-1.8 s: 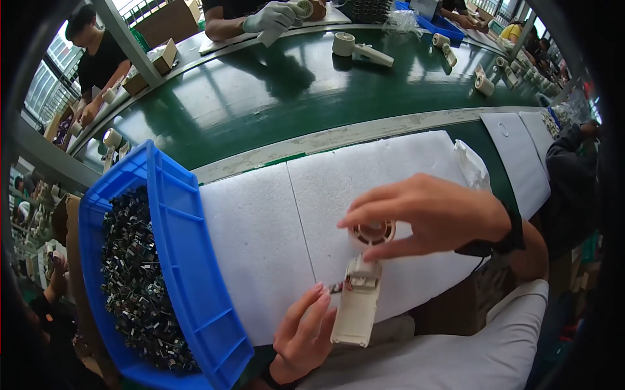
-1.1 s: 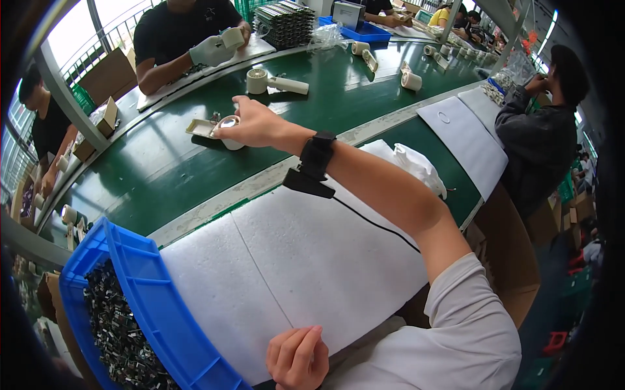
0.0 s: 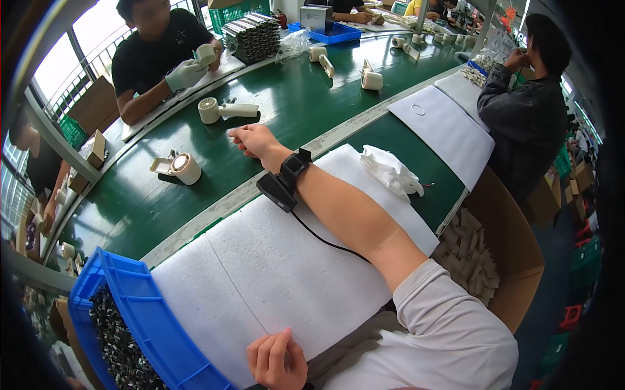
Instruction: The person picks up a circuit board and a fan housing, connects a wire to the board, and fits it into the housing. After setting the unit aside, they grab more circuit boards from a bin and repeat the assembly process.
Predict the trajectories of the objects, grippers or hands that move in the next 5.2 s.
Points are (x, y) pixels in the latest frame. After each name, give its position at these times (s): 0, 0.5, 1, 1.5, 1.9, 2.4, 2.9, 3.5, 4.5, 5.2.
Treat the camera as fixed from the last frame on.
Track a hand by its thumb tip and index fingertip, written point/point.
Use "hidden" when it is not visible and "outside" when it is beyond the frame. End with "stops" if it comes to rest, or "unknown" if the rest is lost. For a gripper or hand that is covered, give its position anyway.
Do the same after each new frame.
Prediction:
cream handheld fan housing: (321, 59) (321, 59) (321, 59) (321, 59) (288, 71) (281, 83) (166, 199) outside (261, 319) (265, 308)
left hand: (288, 340)/(286, 333) (288, 340)/(286, 334) (289, 342)/(285, 335) (296, 349)/(291, 341) (294, 342)/(290, 335) (295, 341)/(289, 337) outside outside/(117, 362) outside/(138, 357) outside/(138, 365)
right hand: (227, 132)/(230, 138) (230, 135)/(232, 139) (230, 132)/(232, 136) (307, 83)/(334, 74) (309, 82)/(324, 84) (296, 74)/(303, 88) (279, 106)/(283, 116) (343, 218)/(353, 238) (368, 266)/(355, 271) (368, 267)/(360, 274)

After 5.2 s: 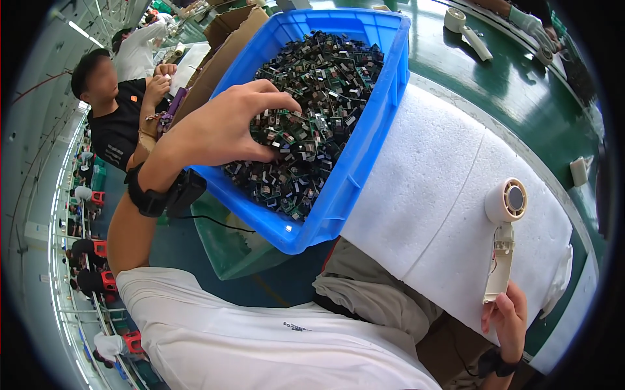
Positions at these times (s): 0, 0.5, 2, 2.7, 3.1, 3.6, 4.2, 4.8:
cream handheld fan housing: (504, 233) (505, 231) (526, 252) (529, 252) (526, 249) (530, 249) hidden hidden
handful of green circuit boards: (279, 129) (277, 125) (446, 175) (428, 163) stops
left hand: (272, 151)/(299, 111) (270, 144)/(294, 108) (422, 175)/(448, 161) (397, 183)/(442, 159) (318, 342)/(346, 323) (306, 266)/(304, 266) (274, 258)/(266, 251) (298, 223)/(295, 222)
right hand: (502, 293)/(489, 288) (504, 293)/(490, 287) (512, 316)/(504, 294) (519, 314)/(505, 300) (521, 307)/(511, 294) (515, 298)/(517, 295) (455, 236)/(458, 214) (538, 277)/(543, 268)

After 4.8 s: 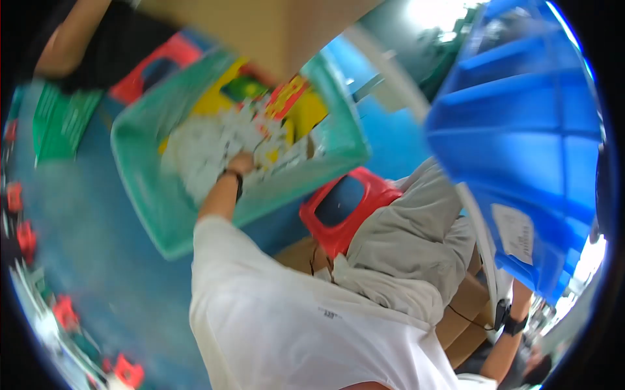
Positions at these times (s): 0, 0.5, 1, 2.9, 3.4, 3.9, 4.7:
cream handheld fan housing: (570, 271) (570, 271) (570, 271) (570, 271) (563, 200) (568, 211) (515, 269)
small green circuit board: hidden hidden hidden (504, 304) (504, 295) (505, 291) (514, 285)
left hand: (256, 161)/(251, 158) (264, 174)/(262, 170) (268, 167)/(267, 164) (500, 312)/(508, 299) (501, 302)/(506, 292) (501, 293)/(508, 287) (514, 281)/(515, 279)
right hand: (517, 284)/(521, 280) (508, 234)/(511, 227) (506, 239)/(508, 229) (557, 210)/(560, 210) (548, 207)/(555, 204) (559, 206)/(553, 205) (515, 306)/(507, 300)

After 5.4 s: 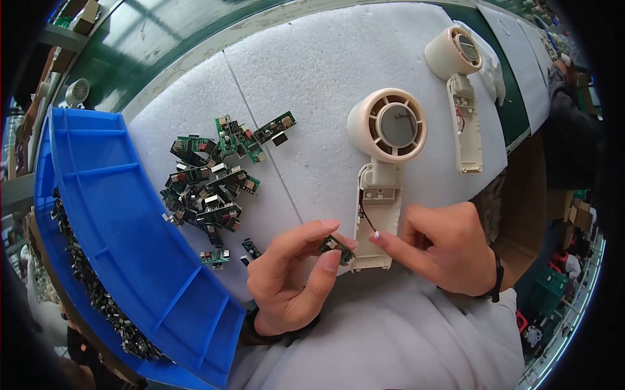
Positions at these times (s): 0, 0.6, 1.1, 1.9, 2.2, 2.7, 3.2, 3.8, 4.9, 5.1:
cream handheld fan housing: (383, 174) (367, 162) (362, 154) (371, 166) (368, 165) (368, 169) (374, 172) (373, 173) (390, 175) (391, 178)
small green circuit board: (337, 249) (346, 255) (357, 210) (356, 216) (360, 219) (364, 226) (369, 232) (359, 227) (316, 217) (337, 216)
left hand: (330, 254)/(331, 224) (349, 265)/(349, 238) (331, 228)/(336, 188) (335, 232)/(343, 199) (340, 233)/(346, 202) unknown
right hand: (391, 248)/(397, 234) (369, 213)/(359, 192) (378, 201)/(365, 188) (377, 213)/(371, 208) (378, 213)/(372, 206) (375, 220)/(370, 210) (376, 232)/(379, 216) (388, 224)/(383, 213) (358, 215)/(353, 198) (362, 213)/(355, 200)

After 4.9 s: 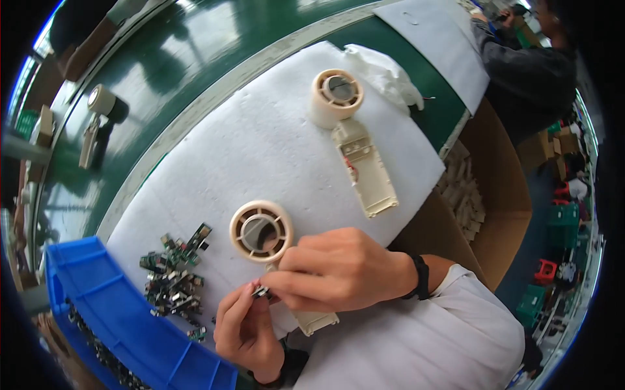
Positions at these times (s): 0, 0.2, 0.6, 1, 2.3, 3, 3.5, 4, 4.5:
cream handheld fan housing: (350, 136) (350, 136) (350, 136) (350, 136) (350, 136) (350, 136) (306, 230) (319, 222) (317, 218)
cream handheld fan housing: (280, 263) (283, 265) (280, 266) (275, 266) (267, 294) (98, 165) stops
small green circuit board: (260, 292) (272, 290) (277, 288) (280, 291) (257, 306) hidden hidden hidden hidden
small green circuit board: (214, 326) (214, 326) (214, 326) (214, 326) hidden hidden (230, 315) (296, 320) (316, 317)
left hand: (256, 299)/(245, 282) (266, 298)/(253, 283) (275, 295)/(263, 283) (277, 298)/(267, 289) (249, 315)/(233, 310) (247, 324)/(241, 314) (238, 315)/(229, 307) (303, 316)/(305, 308) (332, 303)/(340, 291)
right hand: (287, 286)/(271, 278) (290, 284)/(274, 280) (299, 277)/(277, 277) (297, 284)/(275, 283) (293, 259)/(253, 250) (303, 90)/(268, 59) (310, 209)/(261, 174) (335, 251)/(300, 244) (326, 253)/(303, 247)

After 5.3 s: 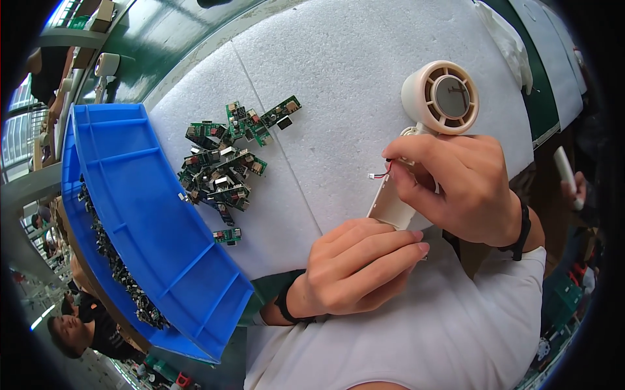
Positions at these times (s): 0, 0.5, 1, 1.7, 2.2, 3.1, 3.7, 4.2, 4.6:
cream handheld fan housing: (420, 136) (419, 138) (412, 144) (414, 143) (418, 144) (413, 146) (411, 156) stops
small green circuit board: (424, 255) (426, 256) (386, 235) (327, 205) (306, 219) (355, 191) (364, 198) (366, 208) (364, 208)
left hand: (399, 251)/(423, 244) (399, 252)/(422, 245) (406, 259)/(431, 248) (325, 218)/(341, 196) (313, 228)/(303, 226) (345, 211)/(343, 198) (353, 212)/(341, 177) (354, 219)/(360, 193) (351, 218)/(352, 190)
right hand: (403, 167)/(400, 160) (394, 162)/(394, 152) (388, 176)/(387, 161) (397, 190)/(376, 163) (404, 204)/(378, 185) (398, 192)/(386, 180) (394, 197)/(387, 189) (394, 206)/(388, 195) (392, 204)/(392, 195)

